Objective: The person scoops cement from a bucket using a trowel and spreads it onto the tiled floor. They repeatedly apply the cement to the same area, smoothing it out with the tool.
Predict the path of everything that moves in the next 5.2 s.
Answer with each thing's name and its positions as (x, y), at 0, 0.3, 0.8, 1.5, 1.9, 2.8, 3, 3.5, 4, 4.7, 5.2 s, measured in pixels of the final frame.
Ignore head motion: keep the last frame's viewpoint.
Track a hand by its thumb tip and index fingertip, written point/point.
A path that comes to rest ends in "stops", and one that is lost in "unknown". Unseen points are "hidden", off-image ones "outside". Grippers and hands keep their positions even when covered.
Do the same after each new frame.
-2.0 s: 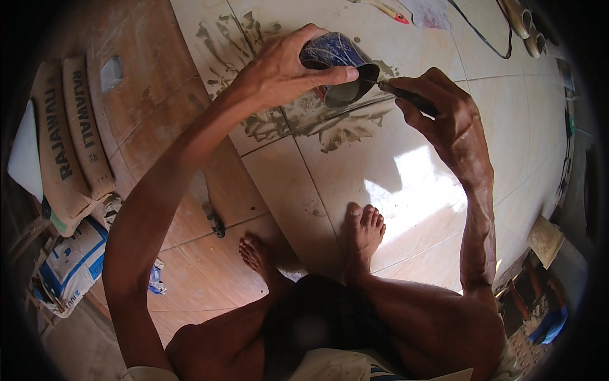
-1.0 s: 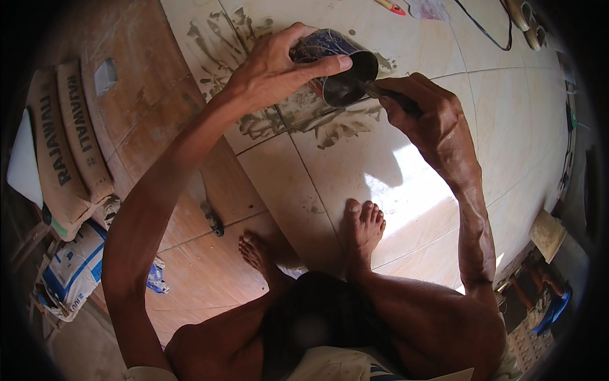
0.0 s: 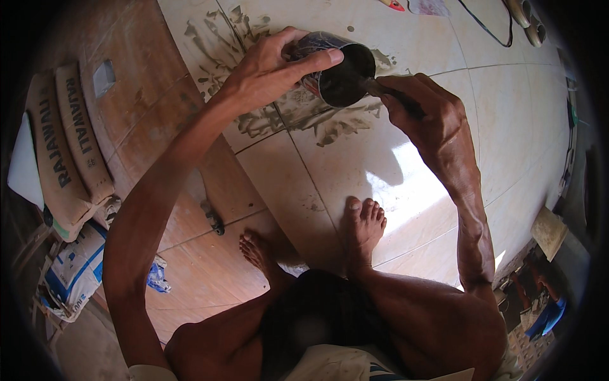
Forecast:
small blue can of cement: (335, 69) (333, 71) (336, 64) (335, 59) (339, 59) (341, 57) (342, 58) (322, 60) (301, 60) (246, 74) (224, 85)
cement-coated trowel with dark handle: (373, 87) (371, 89) (378, 86) (376, 83) (378, 83) (381, 77) (387, 77) (396, 95) (403, 97) (417, 109) (369, 105)
left hand: (338, 61)/(316, 50) (336, 62)/(311, 51) (343, 66)/(321, 42) (347, 85)/(322, 35) (356, 88)/(327, 35) (357, 87)/(331, 34) (357, 77)/(328, 40) (299, 38)/(297, 44) (272, 38)/(279, 49) (201, 68)/(220, 69) (182, 81)/(204, 79)
right hand: (387, 102)/(385, 83) (384, 106)/(381, 87) (391, 104)/(389, 84) (389, 103)/(389, 82) (391, 102)/(390, 82) (397, 99)/(394, 78) (401, 100)/(398, 79) (419, 116)/(422, 94) (434, 128)/(434, 101) (429, 130)/(429, 116) (387, 115)/(375, 100)

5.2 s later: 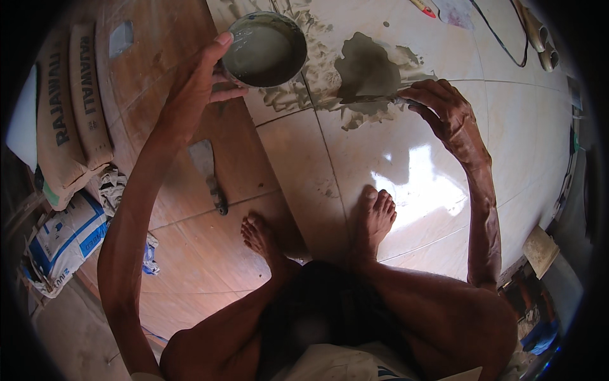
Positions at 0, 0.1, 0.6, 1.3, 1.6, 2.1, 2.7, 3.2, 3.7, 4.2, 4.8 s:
small blue can of cement: (264, 50) (259, 55) (241, 62) (242, 59) (240, 62) (269, 52) (238, 68) (235, 61) (230, 67) (202, 86) (190, 97)
cement-coated trowel with dark handle: (398, 97) (393, 96) (413, 90) (416, 87) (413, 56) (416, 60) (393, 41) (378, 37) (376, 54) (384, 59) (394, 64)
left hand: (226, 34)/(240, 44) (223, 38)/(238, 48) (202, 50)/(220, 57) (202, 47)/(223, 54) (206, 46)/(226, 52) (208, 48)/(229, 54) (193, 59)/(215, 60) (185, 57)/(209, 56) (184, 62)/(205, 62) (165, 87)/(183, 82) (164, 107)/(172, 105)
right hand: (413, 110)/(404, 93) (416, 107)/(408, 90) (433, 101)/(427, 84) (431, 103)/(429, 86) (437, 75)/(427, 59) (415, 86)/(398, 63) (414, 68)/(409, 46) (363, 57)/(372, 40) (370, 70)/(373, 50) (376, 74)/(380, 56) (382, 79)/(379, 59)

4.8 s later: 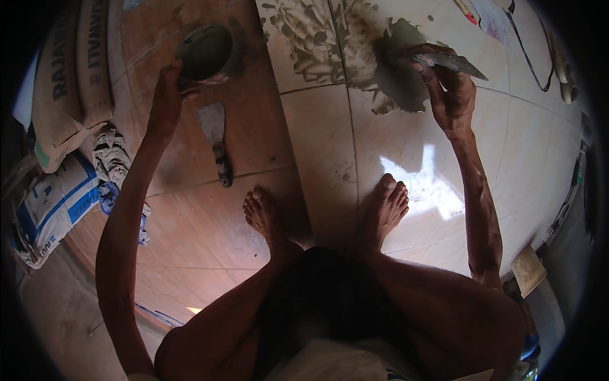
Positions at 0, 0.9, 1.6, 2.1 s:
cement-coated trowel with dark handle: (436, 57) (438, 66) (454, 76) (437, 77)
left hand: (176, 61)/(185, 62) (179, 61)/(188, 59) (100, 202)/(104, 148) (187, 358)/(159, 318)
right hand: (421, 69)/(422, 49) (427, 74)/(429, 56) (437, 79)/(443, 62) (433, 91)/(432, 69)

